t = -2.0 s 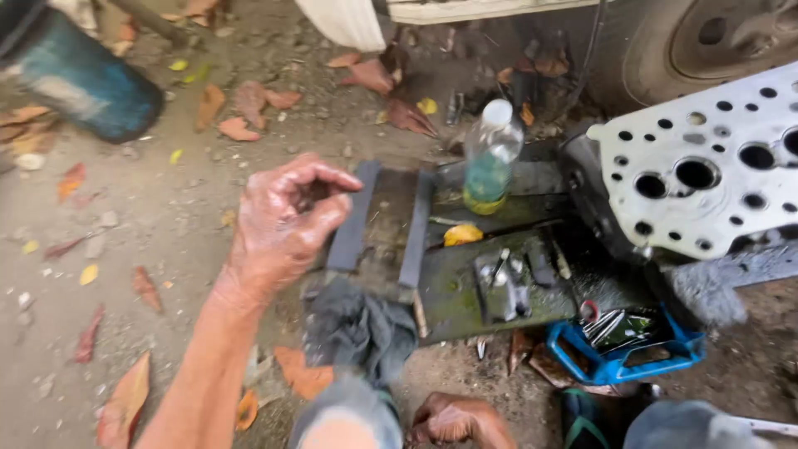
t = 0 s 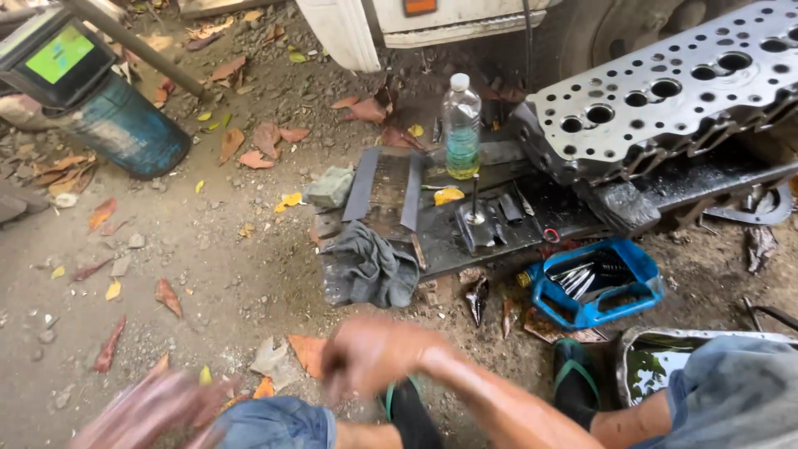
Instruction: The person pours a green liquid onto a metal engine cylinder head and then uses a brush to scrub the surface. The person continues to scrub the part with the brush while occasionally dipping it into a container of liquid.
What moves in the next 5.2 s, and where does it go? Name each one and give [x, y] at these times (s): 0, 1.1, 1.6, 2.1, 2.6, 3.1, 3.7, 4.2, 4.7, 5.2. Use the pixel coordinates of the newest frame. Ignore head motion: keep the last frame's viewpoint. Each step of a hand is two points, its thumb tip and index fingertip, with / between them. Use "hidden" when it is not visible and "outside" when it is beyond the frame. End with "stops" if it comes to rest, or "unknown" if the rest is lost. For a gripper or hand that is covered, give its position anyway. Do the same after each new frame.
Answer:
gray cloth rag: [370, 264] [393, 274] [438, 274] [479, 261] [451, 258] [353, 236] [380, 224] stops
clear plastic bottle of green liquid: [461, 128] [461, 128] [461, 128] [461, 128] [461, 128] [461, 128] [466, 117] [553, 31] outside [730, 141]
right hand: [347, 391]/[336, 395] [388, 248]/[402, 261] [461, 312]/[462, 264] [496, 320]/[505, 299] [469, 270]/[450, 255] [531, 146]/[533, 147] [514, 156]/[518, 147] [593, 106]/[573, 111] [620, 226]/[561, 224] [693, 182]/[720, 128]

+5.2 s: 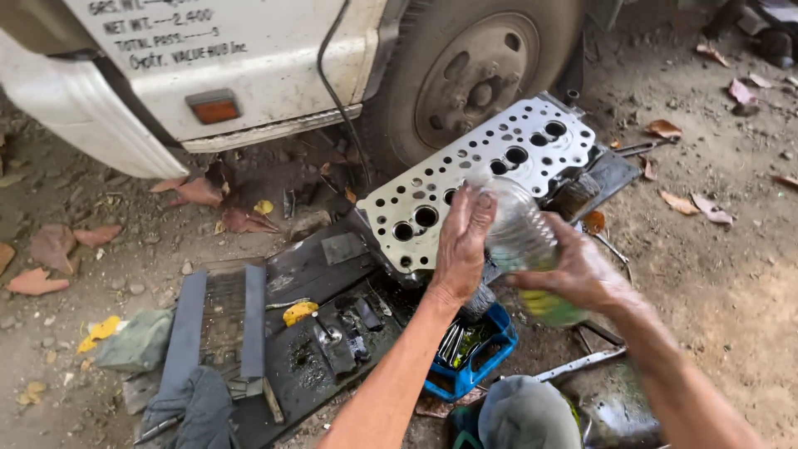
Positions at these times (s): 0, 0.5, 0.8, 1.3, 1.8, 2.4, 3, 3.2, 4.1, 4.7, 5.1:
clear plastic bottle of green liquid: [524, 249] [678, 152] [607, 201] [583, 124] [551, 137] [638, 109] [697, 94] [726, 124] [701, 104] [546, 162] [514, 178]
left hand: [489, 191]/[474, 172] [437, 242]/[403, 213] [449, 246]/[399, 213] [441, 242]/[400, 213] [442, 241]/[399, 210] [447, 242]/[398, 210] [448, 246]/[407, 211] [449, 245]/[408, 211] [450, 241]/[405, 211] [447, 240]/[389, 209] [427, 261]/[378, 230]
right hand: [507, 278]/[518, 217] [695, 181]/[688, 128] [641, 232]/[607, 174] [559, 122]/[589, 115] [528, 132]/[545, 124] [618, 110]/[642, 107] [662, 122]/[673, 82] [730, 134]/[728, 139] [687, 116]/[716, 98] [533, 193]/[522, 143] [517, 190]/[503, 152]

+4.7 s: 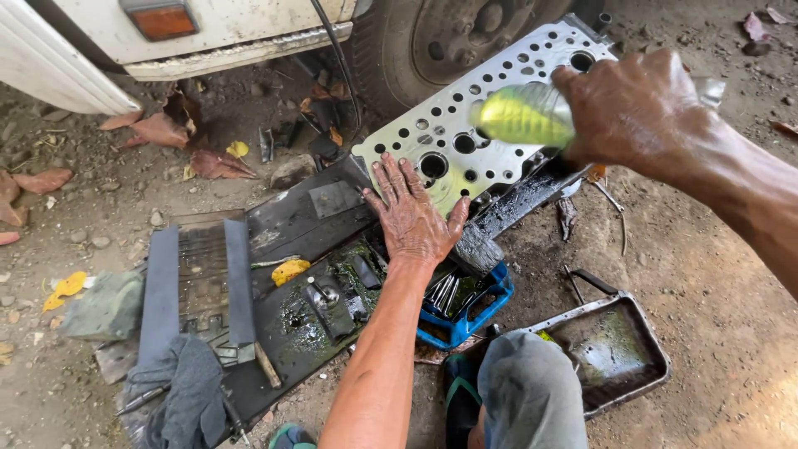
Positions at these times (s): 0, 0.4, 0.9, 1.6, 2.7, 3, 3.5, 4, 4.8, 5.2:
clear plastic bottle of green liquid: [589, 112] [554, 150] [725, 135] [566, 171] [119, 228] [152, 224] [140, 268] stops
left hand: [466, 198]/[401, 161] [445, 221]/[388, 185] [419, 299]/[405, 234] [254, 265]/[234, 236] [145, 253]/[135, 222] [186, 255]/[176, 226] [269, 285]/[269, 260] [323, 323]/[299, 265] [325, 322]/[300, 269] [332, 326]/[302, 275]
right hand: [574, 149]/[567, 88] [561, 145]/[548, 98] [695, 123]/[711, 105] [577, 192]/[598, 126] [251, 204]/[280, 159] [251, 228]/[266, 180] [309, 239]/[312, 217] [306, 297]/[324, 293] [307, 304]/[331, 301] [312, 305]/[327, 301]

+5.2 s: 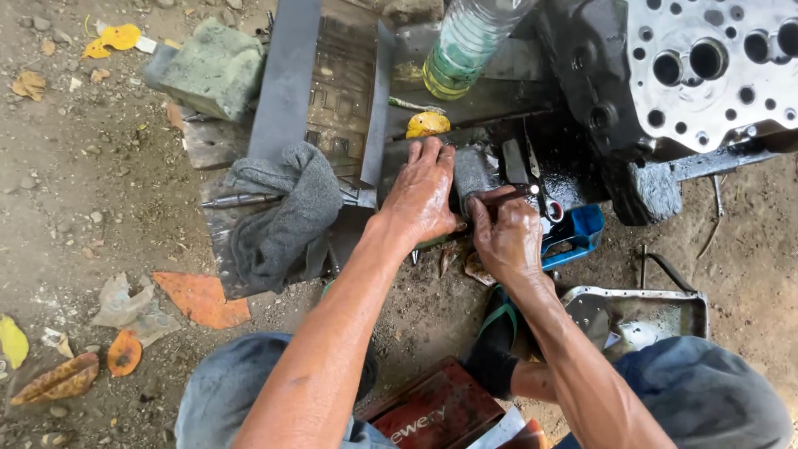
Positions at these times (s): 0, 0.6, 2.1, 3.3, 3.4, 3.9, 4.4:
metal engine valve: [509, 196] [513, 135] [504, 122] [510, 125] [510, 173] [492, 154] [514, 150]
right hand: [466, 195]/[476, 197] [468, 160]/[476, 162] [466, 153]/[477, 150] [467, 150]/[481, 151] [468, 174]/[485, 181] [463, 183]/[467, 159] [468, 170]/[489, 181]

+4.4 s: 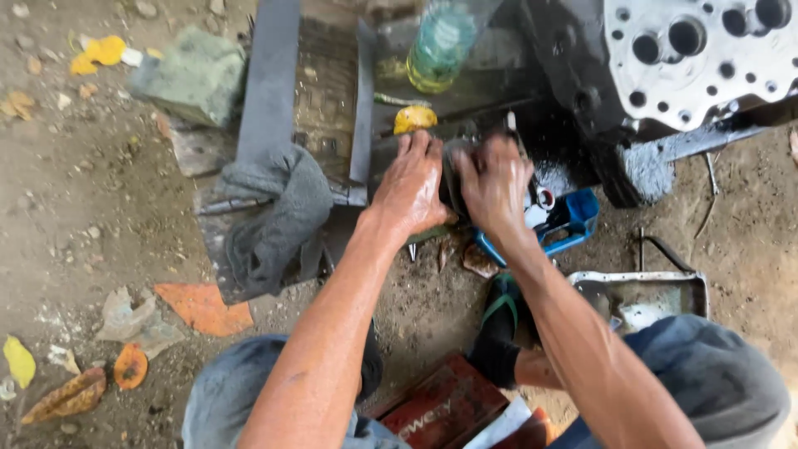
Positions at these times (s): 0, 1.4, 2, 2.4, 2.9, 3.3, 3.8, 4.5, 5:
metal engine valve: [497, 136] [499, 172] [475, 129] [482, 194] [483, 165] [482, 175] [477, 151] [490, 155] [489, 206]
left hand: [445, 217]/[433, 146] [444, 213]/[430, 146] [431, 206]/[438, 148] [450, 220]/[440, 143] stops
right hand: [455, 159]/[477, 168] [452, 177]/[468, 185] [454, 143]/[475, 149] [456, 200]/[470, 200] [451, 178]/[470, 189] [457, 185]/[466, 196] [455, 170]/[475, 177] [461, 169]/[473, 178] [462, 196]/[472, 213]

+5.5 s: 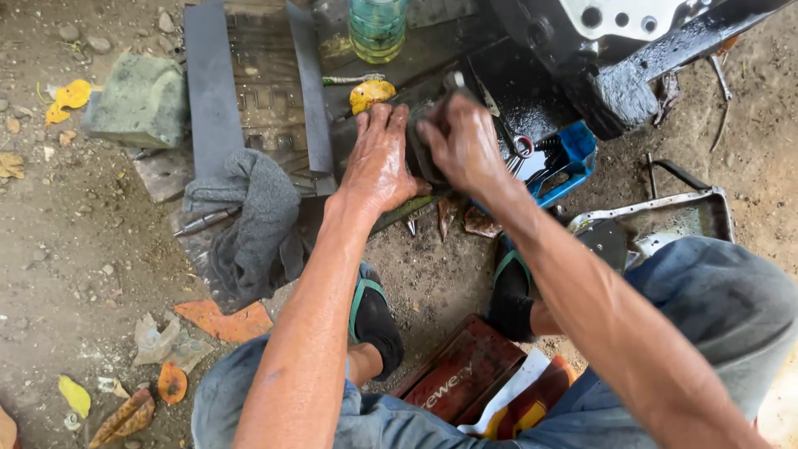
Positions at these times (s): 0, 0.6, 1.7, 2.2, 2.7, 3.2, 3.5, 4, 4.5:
metal engine valve: [446, 96] [454, 134] [455, 152] [447, 113] [439, 77] [456, 125] [435, 83] [451, 153] [464, 119]
left hand: [426, 193]/[399, 107] [418, 186]/[395, 115] [421, 184]/[392, 111] [404, 178]/[392, 113] [416, 183]/[397, 120] [401, 176]/[393, 112] [420, 191]/[399, 117] [419, 184]/[392, 110] [422, 191]/[397, 117]
right hand: [414, 137]/[422, 134] [418, 150]/[424, 151] [420, 154]/[422, 159] [415, 135]/[422, 137] [421, 116]/[421, 114] [421, 141]/[428, 141] [410, 112]/[421, 109] [419, 155]/[430, 167] [423, 146]/[453, 155]

